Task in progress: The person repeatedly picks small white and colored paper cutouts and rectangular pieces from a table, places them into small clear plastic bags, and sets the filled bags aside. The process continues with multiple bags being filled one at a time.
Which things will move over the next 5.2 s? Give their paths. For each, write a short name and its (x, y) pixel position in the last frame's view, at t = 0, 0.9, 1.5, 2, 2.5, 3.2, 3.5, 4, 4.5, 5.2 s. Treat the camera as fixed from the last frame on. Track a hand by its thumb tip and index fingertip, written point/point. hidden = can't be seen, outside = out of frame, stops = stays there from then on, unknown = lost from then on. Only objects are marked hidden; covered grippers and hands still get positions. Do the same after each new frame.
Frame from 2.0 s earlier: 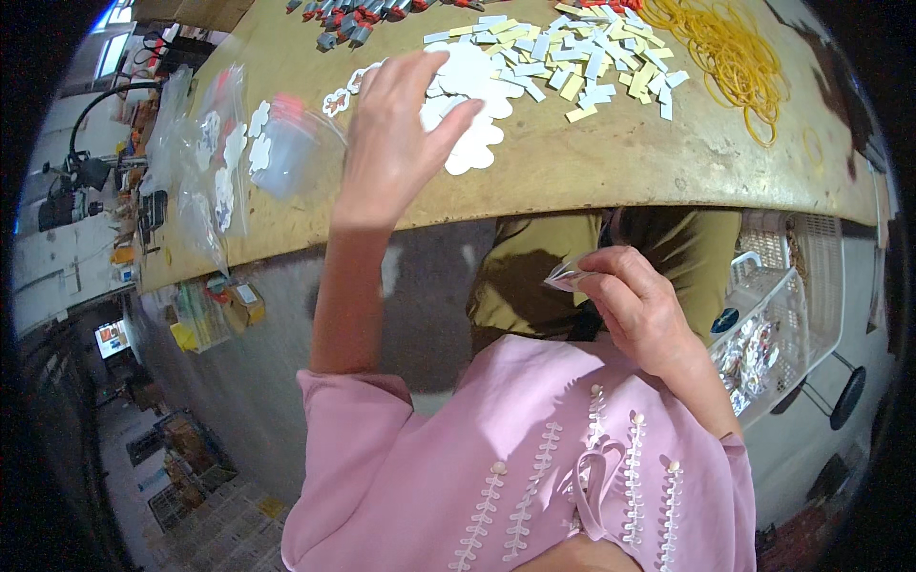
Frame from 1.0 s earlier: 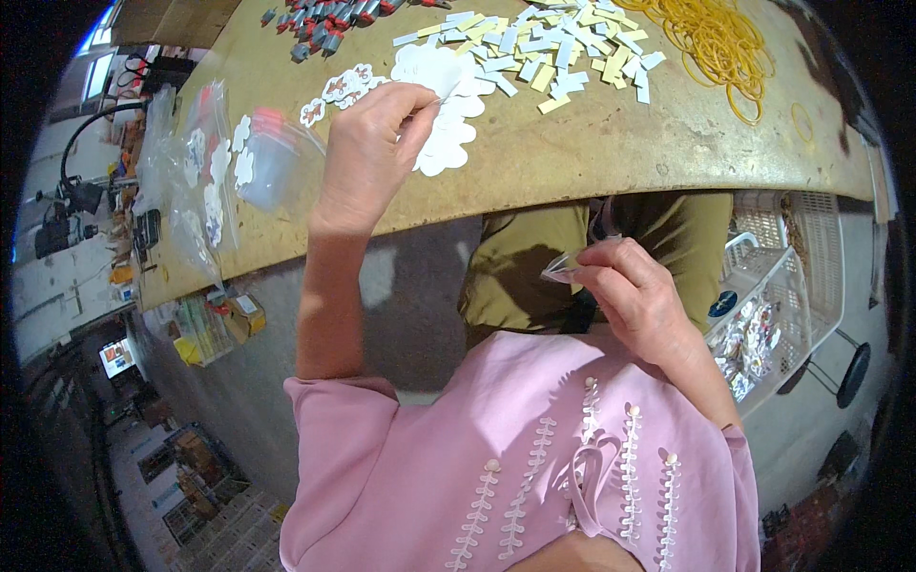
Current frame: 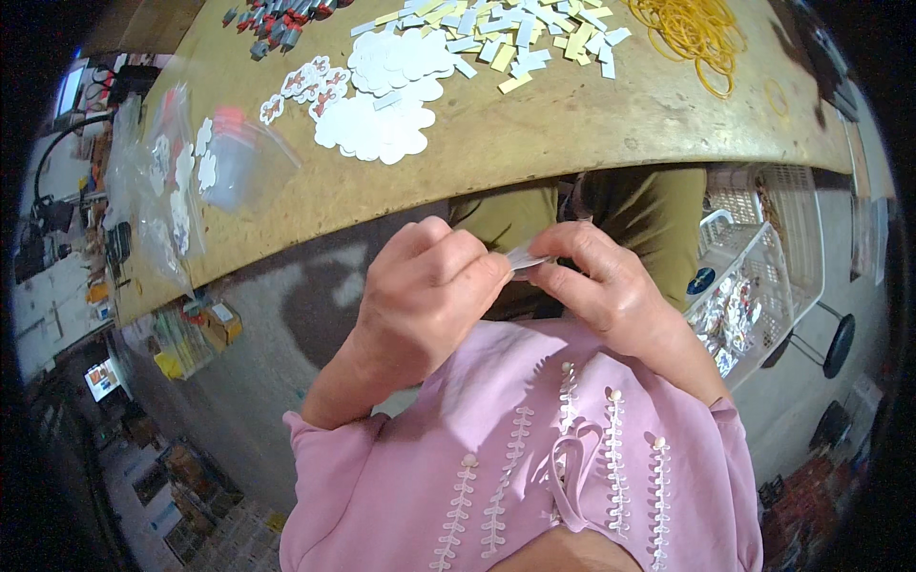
small clear zip bag: (525, 262) (552, 240) (576, 230) (554, 253) (555, 243) (575, 235) (577, 231) (575, 229) (594, 225) (587, 228)
small gray and red motor: hidden (289, 35) (582, 238) (557, 249) (558, 244) hidden hidden hidden hidden hidden
small rectangular adhesive strip: (388, 100) (388, 100) (388, 100) (388, 100) (394, 103) (521, 92) (510, 108) (503, 110) (597, 236) hidden
left hand: (489, 280)/(501, 263) (299, 33)/(285, 25) (541, 254)/(571, 235) (424, 164)/(422, 154) (380, 108)/(375, 102) (497, 111)/(493, 98) (498, 116)/(497, 102) (498, 116)/(503, 96) (575, 243)/(589, 224) (415, 51)/(417, 39)
right hand: (547, 292)/(540, 274) (586, 272)/(573, 249) (570, 273)/(571, 245) (585, 284)/(576, 259) (582, 270)/(576, 253) (599, 265)/(591, 247) (601, 260)/(595, 243) (597, 257)/(594, 239) (595, 270)/(599, 245) (614, 266)/(610, 242)

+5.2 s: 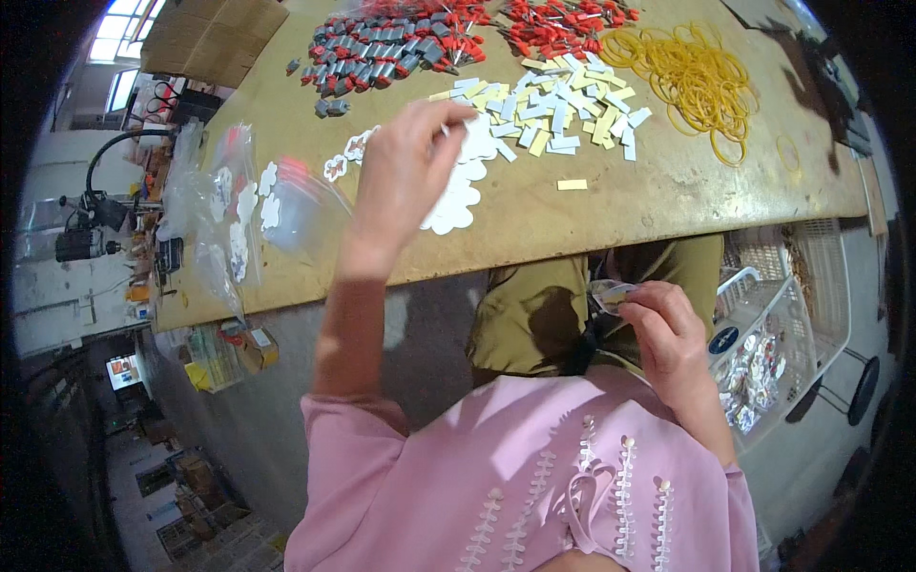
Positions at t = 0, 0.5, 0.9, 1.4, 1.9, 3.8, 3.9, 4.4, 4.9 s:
small clear zip bag: (610, 296) (618, 288) (629, 296) (637, 298) (652, 296) (621, 307) (620, 309) (613, 300) (622, 297)
small red plastic piece with pin: hidden (433, 72) (637, 294) (635, 293) (654, 294) hidden hidden (601, 313) (613, 313)
yellow rubber band: hidden hidden hidden (713, 137) (691, 144) hidden hidden (594, 316) hidden
left hand: (465, 133)/(466, 121) (426, 76)/(424, 67) (618, 290)/(640, 277) (704, 159)/(703, 145) (690, 164)/(682, 147) (606, 322)/(612, 294) (603, 319)/(610, 295) (598, 278)/(610, 273) (614, 286)/(627, 277)
right hand: (633, 330)/(629, 308) (642, 323)/(639, 303) (630, 318)/(634, 292) (642, 330)/(645, 312) (662, 325)/(663, 310) (646, 318)/(643, 304) (646, 316)/(642, 301) (650, 277)/(643, 275) (651, 280)/(641, 277)

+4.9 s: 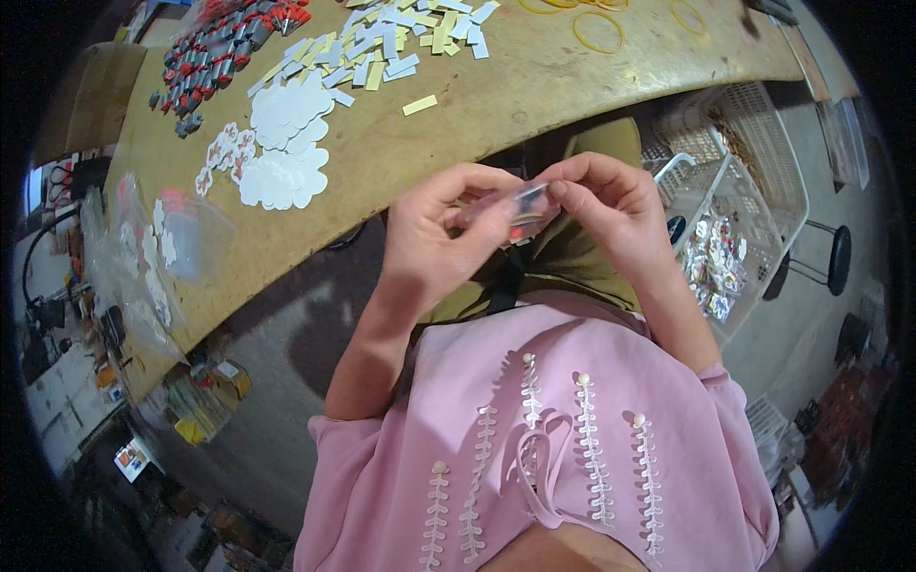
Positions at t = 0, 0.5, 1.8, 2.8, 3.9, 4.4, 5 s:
small clear zip bag: (521, 213) (609, 200) hidden hidden hidden hidden hidden
small clear zip bag: hidden hidden (477, 239) (488, 223) (473, 252) (478, 237) (469, 235)
flower-shaped printed paper cutout: hidden hidden hidden hidden (331, 118) (316, 106) (461, 220)
left hand: (506, 203)/(520, 189) (504, 232)/(497, 234) (451, 238)/(437, 226) (485, 272)/(474, 267) (339, 145)/(327, 126) (309, 132)/(298, 119) (432, 236)/(425, 225)
right hand: (550, 184)/(538, 185) (647, 174)/(640, 169) (491, 248)/(497, 257) (523, 208)/(521, 211) (513, 265)/(497, 252) (517, 252)/(496, 238) (492, 257)/(468, 240)

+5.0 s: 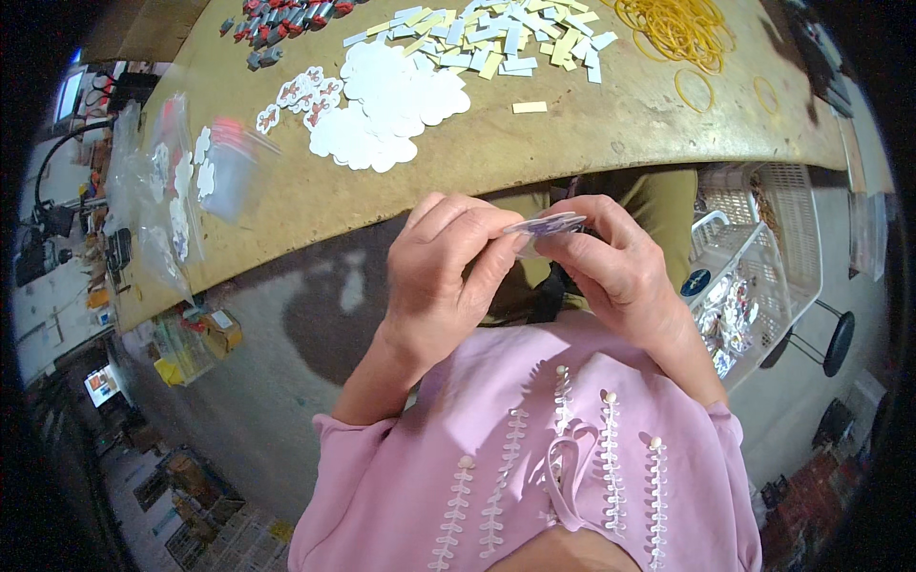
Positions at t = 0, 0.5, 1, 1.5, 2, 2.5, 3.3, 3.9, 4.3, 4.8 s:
small clear zip bag: (544, 240) (536, 248) (543, 270) (572, 251) (605, 270) (590, 268) (574, 254) (569, 241) (569, 235) (574, 230)
flower-shaped printed paper cutout: (547, 225) (532, 245) (547, 277) (574, 260) (581, 270) (589, 280) hidden hidden hidden hidden
small white paper cutout: hidden hidden hidden (344, 144) (351, 155) (514, 228) (567, 261) hidden hidden hidden
small rectangular adhesive strip: hidden hidden hidden hidden hidden hidden (516, 71) (516, 71) (518, 71) (527, 95)
left hand: (514, 233)/(513, 220) (514, 261)/(513, 254) (390, 177)/(379, 158) (340, 157)/(337, 149) (347, 166)/(346, 160) (482, 244)/(490, 232) (541, 283)/(548, 273) (548, 220)/(555, 199) (509, 79)/(505, 60) (511, 96)/(504, 84)
right hand: (558, 267)/(545, 245) (559, 276)/(541, 258) (565, 271)/(560, 255) (603, 259)/(589, 244) (623, 277)/(613, 265) (609, 289)/(599, 266) (592, 283)/(593, 262) (579, 267)/(580, 252) (588, 260)/(591, 246) (601, 252)/(596, 239)

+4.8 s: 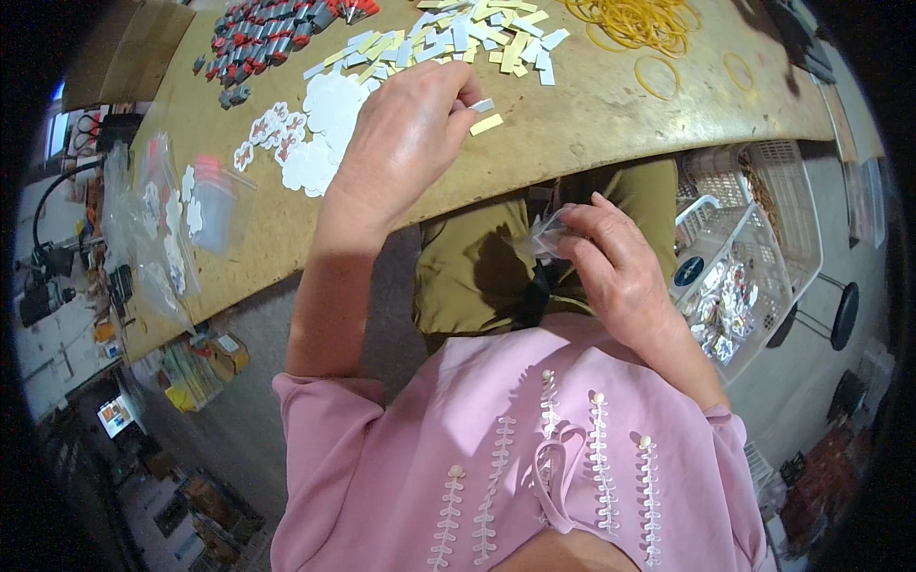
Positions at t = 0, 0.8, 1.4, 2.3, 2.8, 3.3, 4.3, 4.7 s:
small clear zip bag: (545, 236) (544, 224) (534, 226) (541, 235) (559, 227) (545, 227) (574, 211) (593, 224)
small rectangular adhesive strip: (479, 107) (541, 216) (541, 229) hidden hidden hidden hidden hidden
small gray and red motor: hidden hidden hidden (316, 32) (411, 95) (555, 227) hidden hidden
small red plastic piece with pin: hidden hidden hidden hidden hidden outside (587, 207) hidden
left hand: (466, 109)/(459, 98) (519, 245)/(530, 226) (520, 262)/(528, 227) (318, 36)/(308, 23) (523, 239)/(550, 210) outside (603, 115)/(624, 83) (639, 84)/(626, 72)
right hand: (575, 256)/(568, 243) (549, 253)/(551, 236) (555, 245)/(551, 224) (569, 259)/(569, 241) (544, 255)/(547, 233) (565, 262)/(568, 244) (587, 249)/(594, 231) (609, 253)/(615, 237)

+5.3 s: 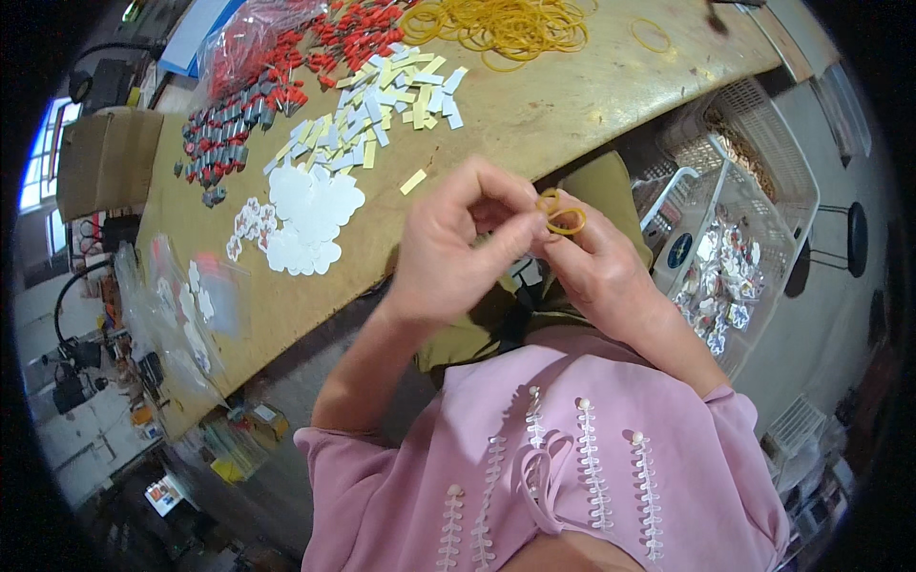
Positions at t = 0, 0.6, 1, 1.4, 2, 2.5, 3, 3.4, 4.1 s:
small clear zip bag: (541, 243) (494, 276) (506, 266) (505, 273) (504, 277) (518, 297) (516, 299) (687, 207) hidden
small clear zip bag: hidden hidden hidden hidden hidden hidden hidden (209, 309) (255, 300)
left hand: (539, 218)/(527, 203) (490, 291)/(494, 256) (491, 267)/(487, 260) (481, 264)/(485, 258) (503, 265)/(497, 259) (510, 303)/(494, 303) (499, 302)/(487, 303) (350, 280)/(346, 283) (277, 302)/(257, 303)
right hand: (544, 259)/(539, 239) (529, 276)/(514, 267) (536, 268)/(517, 256) (536, 248)/(532, 238) (528, 259)/(522, 251) (526, 291)/(530, 286) (537, 287)/(539, 285) (711, 187)/(705, 190) (622, 196)/(620, 187)

